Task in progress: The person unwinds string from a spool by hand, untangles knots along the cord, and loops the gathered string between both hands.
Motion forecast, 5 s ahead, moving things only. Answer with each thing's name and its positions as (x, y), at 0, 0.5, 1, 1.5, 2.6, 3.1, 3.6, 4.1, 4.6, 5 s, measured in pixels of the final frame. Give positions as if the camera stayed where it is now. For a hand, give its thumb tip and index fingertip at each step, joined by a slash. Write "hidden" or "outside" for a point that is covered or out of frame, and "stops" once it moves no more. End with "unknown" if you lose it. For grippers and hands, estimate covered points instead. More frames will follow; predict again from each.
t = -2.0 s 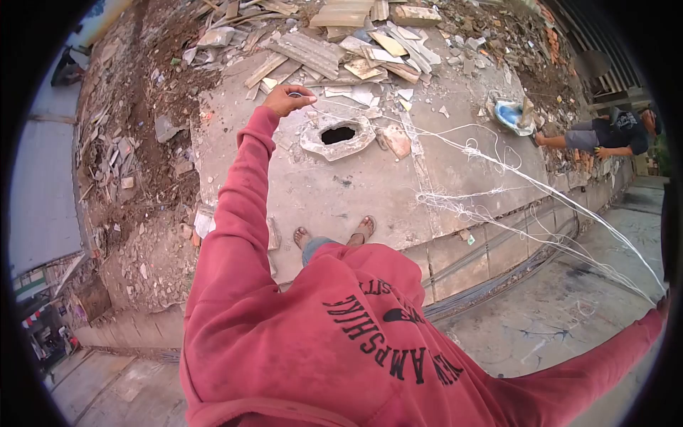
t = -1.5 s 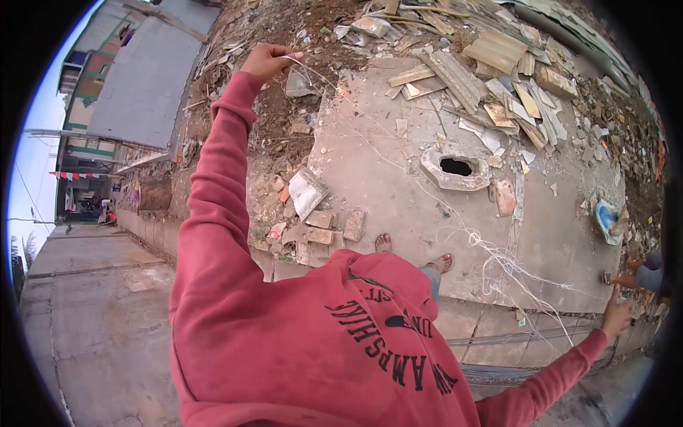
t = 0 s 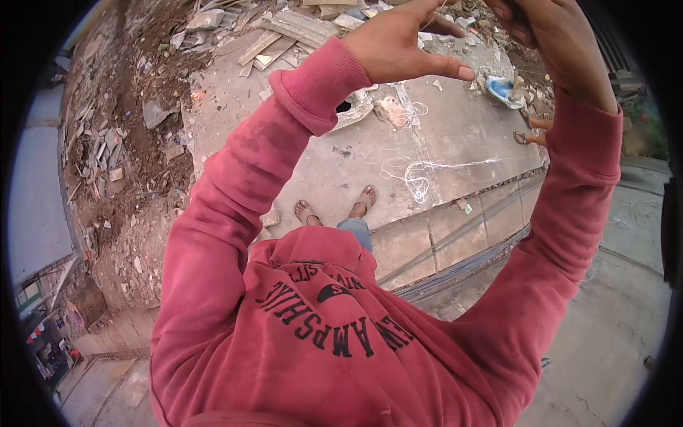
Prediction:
tangled white string: (411, 109) (433, 105) (405, 80) (294, 161) (235, 179) (270, 150) (258, 142) (248, 138) (294, 115) (293, 134)
left hand: (444, 75)/(449, 30) (430, 101)/(438, 84) (352, 114)/(355, 114) (211, 161)/(211, 163) (184, 203)/(189, 199) (257, 157)/(261, 149) (188, 145)/(194, 142) (147, 180)/(154, 178) (285, 130)/(280, 106) (287, 124)/(291, 116)

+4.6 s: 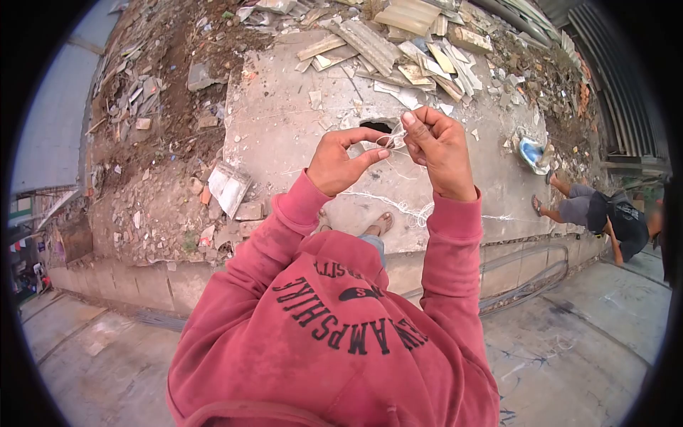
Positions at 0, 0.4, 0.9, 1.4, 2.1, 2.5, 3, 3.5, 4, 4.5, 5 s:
tangled white string: (394, 139) (384, 155) (386, 143) (394, 154) (401, 162) (405, 167) (393, 159) (382, 142) (376, 135) (371, 106) (397, 19)
left hand: (378, 149)/(379, 124) (383, 144)/(385, 137) (379, 143)/(376, 126) (387, 155)/(388, 128) (390, 162)/(389, 152) (395, 170)/(396, 164) (386, 160)/(387, 156) (364, 147)/(362, 148) (338, 116)/(347, 116) (298, 67)/(303, 61) (373, 7)/outside
right hand: (410, 115)/(409, 127) (426, 139)/(437, 137) (398, 157)/(400, 150) (404, 157)/(399, 151) (411, 159)/(406, 167) (413, 160)/(409, 168) (400, 157)/(398, 158) (399, 144)/(396, 148) (407, 148)/(405, 152) (483, 140)/(477, 144) (421, 31)/(438, 12)

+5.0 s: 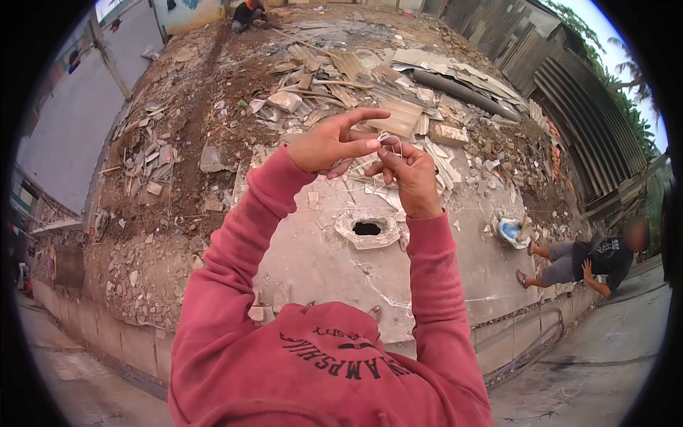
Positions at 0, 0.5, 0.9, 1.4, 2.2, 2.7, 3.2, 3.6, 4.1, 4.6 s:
tangled white string: (382, 144) (379, 104) (401, 101) (473, 137) (352, 249) (384, 223) (360, 183) (372, 194) (412, 203) (379, 240)
left hand: (369, 142)/(380, 116) (265, 72)/(269, 77) (257, 71)/(258, 70) (230, 38)/(228, 49) (216, 71)/(219, 76) (383, 217)/(392, 224) (357, 174)/(363, 171) (352, 166)/(357, 176) (337, 157)/(345, 153) (375, 170)/(387, 169)
right hand: (396, 151)/(408, 133) (520, 129)/(507, 127) (578, 171)/(577, 167) (614, 264)/(610, 260) (367, 278)/(366, 273) (393, 226)/(388, 230) (389, 224)/(390, 223) (399, 208)/(398, 210) (490, 213)/(486, 214) (467, 215)/(465, 213)

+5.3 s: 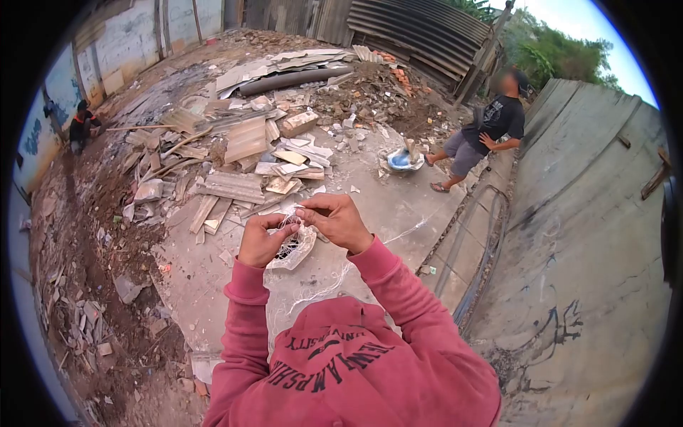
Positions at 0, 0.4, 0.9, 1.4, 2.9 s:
tangled white string: (290, 226) (286, 201) (275, 188) (355, 163) (367, 209)
left hand: (293, 230)/(290, 213) (228, 203)/(232, 208) (203, 200)/(205, 199) (191, 193)/(172, 200) (183, 177)/(189, 182)
right hand: (300, 218)/(300, 217) (356, 173)/(359, 177) (391, 126)/(391, 131) (388, 127)/(391, 135) (525, 161)/(522, 170)

